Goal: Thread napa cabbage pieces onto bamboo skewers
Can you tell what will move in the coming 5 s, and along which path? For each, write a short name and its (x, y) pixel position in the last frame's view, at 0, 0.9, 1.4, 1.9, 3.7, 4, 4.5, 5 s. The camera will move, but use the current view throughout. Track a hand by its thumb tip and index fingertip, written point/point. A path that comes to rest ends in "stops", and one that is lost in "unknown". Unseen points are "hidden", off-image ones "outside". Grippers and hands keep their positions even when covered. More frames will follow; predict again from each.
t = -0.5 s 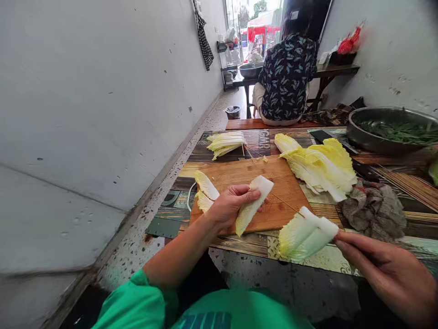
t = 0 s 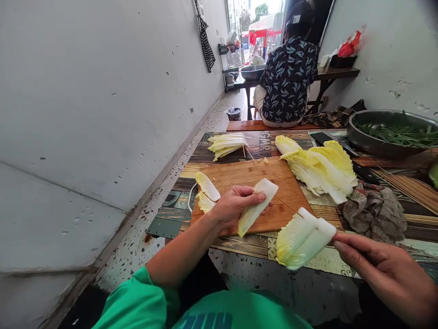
bamboo skewer with cabbage pieces: (308, 233) (300, 223) (300, 222) (301, 222) (304, 241) (299, 237) (298, 237) (294, 236)
pale cabbage piece: (257, 207) (278, 208) (280, 208) (281, 208) (280, 225) (276, 220) stops
short pale cabbage piece: (207, 186) (207, 186) (206, 186) (218, 177) (252, 210) (254, 207) (253, 208) (251, 209)
left hand: (270, 197)/(268, 201) (239, 187)/(245, 181) (206, 194)/(221, 195) (226, 181)/(227, 184) (265, 205)/(259, 206) (264, 197)/(263, 200) (263, 197)/(263, 205) (264, 200)/(265, 207)
right hand: (332, 244)/(318, 238) (328, 235)/(317, 231) unknown

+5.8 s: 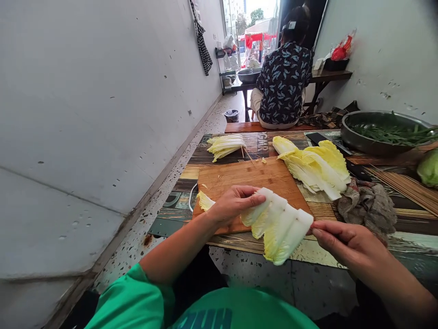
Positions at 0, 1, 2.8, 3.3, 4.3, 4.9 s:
bamboo skewer with cabbage pieces: (283, 227) (226, 138) (227, 142) stops
yellow-edged cabbage strip: (207, 203) (207, 203) (244, 198) (250, 206) stops
bamboo skewer: hidden hidden (419, 172) (399, 217) (366, 234) hidden
right hand: (310, 231)/(298, 233) (230, 138)/(234, 138) (407, 222)/(413, 220) (382, 246)/(376, 240) (379, 246)/(368, 230) (283, 143)/(288, 141)

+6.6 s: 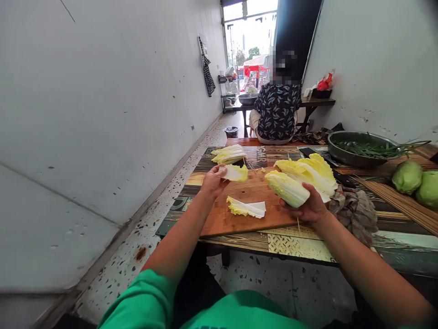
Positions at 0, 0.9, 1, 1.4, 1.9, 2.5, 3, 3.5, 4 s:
bamboo skewer: (297, 212) (299, 181) (287, 171) (290, 156) (280, 170) (268, 187) (269, 193) (309, 188) (281, 199)
napa cabbage heart: (287, 188) (269, 182) (266, 186) (245, 197) (233, 192) (243, 187) (248, 190) (242, 201) (238, 193)
narrow yellow-tipped cabbage leaf: (234, 173) (239, 183) stops
yellow and white cabbage leaf: hidden hidden hidden (278, 175) (269, 197) (271, 201) stops
yellow and white cabbage leaf: hidden hidden hidden hidden hidden hidden hidden (280, 162) (271, 194)
left hand: (231, 168)/(225, 166) (268, 188)/(267, 173) (267, 193)/(265, 177) (248, 197)/(251, 194) (224, 185)/(236, 185) (237, 180)/(246, 180) (242, 183)/(254, 184) (239, 195)/(254, 197) (231, 187)/(245, 184)
right hand: (299, 182)/(282, 187) (269, 201)/(271, 183) (270, 198)/(271, 190) (282, 173)/(287, 180) (275, 210)/(275, 196) (260, 201)/(261, 186) (256, 208)/(255, 190) (295, 160)/(291, 161) (277, 203)/(273, 193)

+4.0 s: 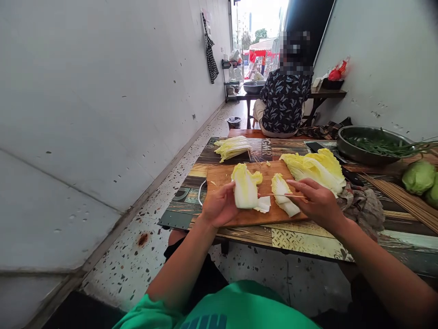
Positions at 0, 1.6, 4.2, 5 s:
bamboo skewer: (289, 196) hidden (335, 217) (333, 231)
napa cabbage heart: (244, 187) (243, 191) (209, 159) (210, 159)
left hand: (237, 181)/(251, 178) (236, 182)/(249, 185) (210, 157)/(206, 159) (269, 194)/(278, 195)

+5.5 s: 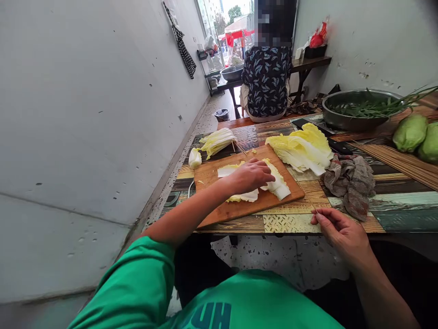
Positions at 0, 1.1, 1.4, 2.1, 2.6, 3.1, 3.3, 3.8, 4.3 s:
bamboo skewer: (315, 210) (274, 202) (266, 199) (273, 204) (278, 206) (280, 204) (277, 206) (280, 205) (260, 242)
slender pale cabbage leaf: (273, 173) (241, 189) (230, 194) (235, 208) (236, 207) (242, 207) (254, 210) (258, 212) (251, 222)
left hand: (267, 185)/(271, 185) (247, 189)/(251, 190) (230, 179)/(232, 181) (233, 189)/(234, 192) (238, 191)/(235, 197) (247, 195)/(245, 201) (259, 200)/(258, 206) (263, 202)/(264, 206) (239, 232)/(225, 226)
right hand: (313, 215)/(312, 212) (280, 210)/(270, 202) (273, 208)/(260, 195) (278, 211)/(266, 198) (286, 213)/(271, 201) (288, 211)/(272, 202) (277, 208)/(266, 200) (286, 209)/(278, 207) (297, 251)/(267, 238)

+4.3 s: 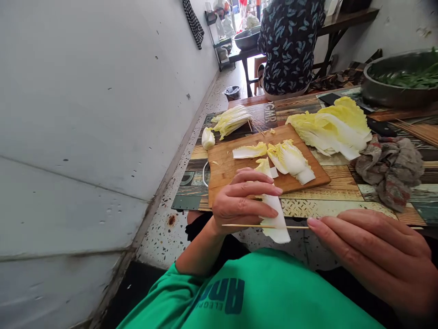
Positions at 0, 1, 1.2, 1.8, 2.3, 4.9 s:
bamboo skewer: (294, 228) (310, 191) (299, 197) (304, 196) (305, 198) (310, 198)
slender pale cabbage leaf: (272, 206) (257, 208) (260, 209) (263, 208) (263, 205) (268, 205)
left hand: (263, 215)/(248, 208) (260, 179)/(261, 187) (264, 180)/(265, 186) (266, 180)/(267, 188) (270, 186)/(271, 196) (276, 184)/(276, 190)
right hand: (339, 240)/(306, 225) (331, 208)/(310, 186) (328, 213)/(299, 186) (323, 211)/(299, 190) (338, 214)/(304, 193) (340, 210)/(306, 194)

